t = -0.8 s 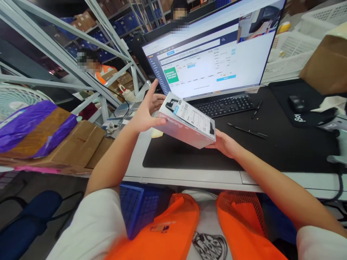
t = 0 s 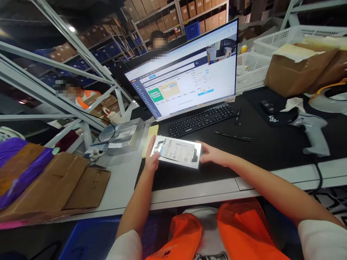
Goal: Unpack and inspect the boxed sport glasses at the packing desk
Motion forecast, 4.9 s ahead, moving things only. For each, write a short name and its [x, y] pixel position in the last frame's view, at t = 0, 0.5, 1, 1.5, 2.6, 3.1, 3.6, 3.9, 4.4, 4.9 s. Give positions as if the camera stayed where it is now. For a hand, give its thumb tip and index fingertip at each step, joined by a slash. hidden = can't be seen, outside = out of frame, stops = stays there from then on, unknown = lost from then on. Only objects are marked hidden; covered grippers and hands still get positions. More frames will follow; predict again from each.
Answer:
silver printed glasses box sleeve: [177, 152] [169, 147] [168, 144] [174, 148] [191, 147] [189, 144] [185, 143] [187, 145] [194, 140] [192, 144]
black utility knife: [234, 136] [228, 135] [213, 126] [202, 130] [205, 133] [203, 131] [203, 131] [221, 133] [214, 139] [211, 141]
left hand: [159, 152]/[156, 136] [147, 149]/[148, 138] [146, 148]/[152, 139] [152, 147]/[159, 139] [196, 158]/[199, 139] [191, 154]/[191, 139] [188, 156]/[183, 140] [190, 159]/[186, 143] [199, 158]/[188, 133] [186, 158]/[186, 141]
right hand: [199, 161]/[193, 142] [231, 139]/[233, 135] [218, 131]/[219, 132] [208, 138]/[208, 135] [206, 137]/[205, 131] [206, 138]/[206, 125] [208, 142]/[208, 125] [216, 139]/[215, 130] [210, 138]/[209, 133] [207, 149]/[206, 136]

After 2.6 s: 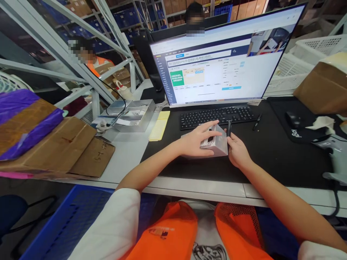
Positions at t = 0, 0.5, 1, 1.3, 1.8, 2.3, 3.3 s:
silver printed glasses box sleeve: [209, 143] [208, 140] [204, 137] [206, 140] [214, 136] [211, 140] [211, 151]
black utility knife: [229, 131] [229, 129] [230, 130] [255, 136] [241, 141] [238, 142] [237, 140]
left hand: [212, 156]/[220, 136] [208, 150]/[212, 134] [204, 152]/[203, 134] [206, 155]/[205, 137] [218, 156]/[216, 128] [203, 153]/[209, 136] [201, 160]/[210, 137]
right hand: [225, 136]/[222, 129] [226, 137]/[227, 123] [229, 142]/[231, 125] [240, 141]/[239, 132] [231, 139]/[228, 133] [226, 149]/[226, 135] [228, 142]/[226, 135]

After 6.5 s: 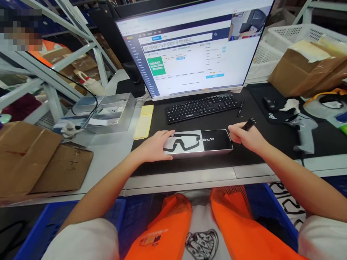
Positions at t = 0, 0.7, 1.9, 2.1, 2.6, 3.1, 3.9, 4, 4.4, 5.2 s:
silver printed glasses box sleeve: [183, 143] [171, 141] [141, 135] [139, 135] [136, 134] stops
white inner box tray: [218, 149] [214, 150] [207, 147] [207, 147] [208, 142] [206, 140] [208, 140] [204, 138] [200, 139] [208, 124]
black zippered glasses case: [216, 139] [213, 138] [206, 140] [206, 140] [208, 137] [207, 137] [209, 135] [207, 133] [206, 126] [204, 157]
black utility knife: [247, 126] [229, 141] [252, 121] [255, 118] [276, 108] [266, 105] [267, 110] [261, 110] [247, 110] [247, 110]
left hand: [174, 158]/[176, 132] [149, 161]/[141, 128] [146, 145]/[132, 136] [161, 150]/[150, 139] [224, 148]/[229, 136] [223, 149]/[228, 137] [226, 146]/[228, 133] [224, 146]/[222, 131] [218, 132]/[210, 121] [218, 167]/[225, 155]
right hand: [226, 125]/[241, 139] [222, 152]/[218, 129] unknown

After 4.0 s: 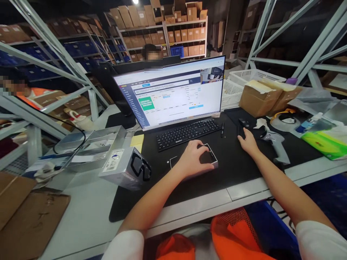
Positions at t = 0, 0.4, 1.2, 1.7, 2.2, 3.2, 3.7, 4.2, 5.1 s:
white inner box tray: [194, 162] [190, 163] [196, 147] [196, 150] [198, 150] [199, 150] [198, 150] [189, 141] [189, 141]
black zippered glasses case: [195, 157] [194, 150] [196, 181] stops
black utility knife: [239, 129] [228, 130] stops
small white paper slip: hidden hidden hidden hidden hidden hidden [197, 161] [223, 149] hidden
left hand: [213, 167]/[209, 152] [205, 155]/[196, 145] [211, 191]/[216, 176] [191, 179]/[192, 166] [193, 183]/[192, 171] [194, 181]/[192, 169] [195, 179]/[192, 168] [195, 176]/[192, 166] [196, 175]/[193, 164]
right hand: [237, 134]/[240, 127] [205, 164]/[200, 137] [210, 151]/[208, 146] [212, 151]/[208, 148] [185, 159]/[181, 157] [190, 161]/[192, 165] [197, 161]/[196, 164] [220, 138]/[217, 140] [167, 162]/[166, 161]

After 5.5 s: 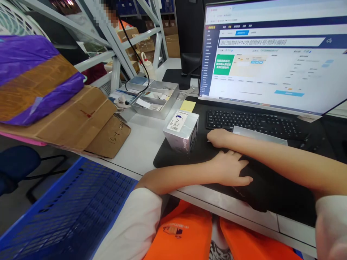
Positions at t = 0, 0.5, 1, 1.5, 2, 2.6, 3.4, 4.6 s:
small white paper slip: hidden hidden [222, 130] hidden hidden [210, 138] [323, 190] hidden
tiny white scrap: [213, 143] [213, 143] [213, 143] hidden hidden hidden [318, 196] hidden
left hand: [253, 180]/[246, 164] [254, 180]/[246, 164] [254, 180]/[247, 164] [253, 181]/[246, 163] [253, 181]/[246, 164] [252, 180]/[247, 164] [248, 176]/[246, 162] [242, 164]/[238, 153]
right hand: [213, 141]/[211, 141] [213, 146]/[213, 142] [223, 133]/[223, 134] [213, 143]/[212, 145] [213, 142]/[213, 144] [215, 144]/[213, 141] [320, 199]/[321, 204] outside

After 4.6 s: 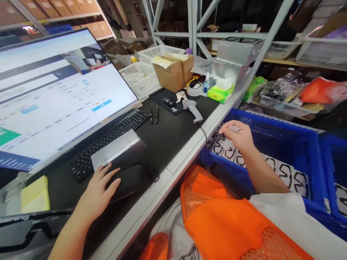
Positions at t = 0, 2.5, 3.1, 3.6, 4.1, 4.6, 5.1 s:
black zippered glasses case: [129, 181] [129, 181] [135, 181] [142, 187] [133, 174] [117, 196] [112, 200]
left hand: [117, 179]/[119, 170] [101, 190]/[99, 188] [118, 168]/[118, 166] [135, 207]/[130, 173] [119, 181]/[117, 167] [101, 212]/[107, 199] [84, 210]/[90, 221]

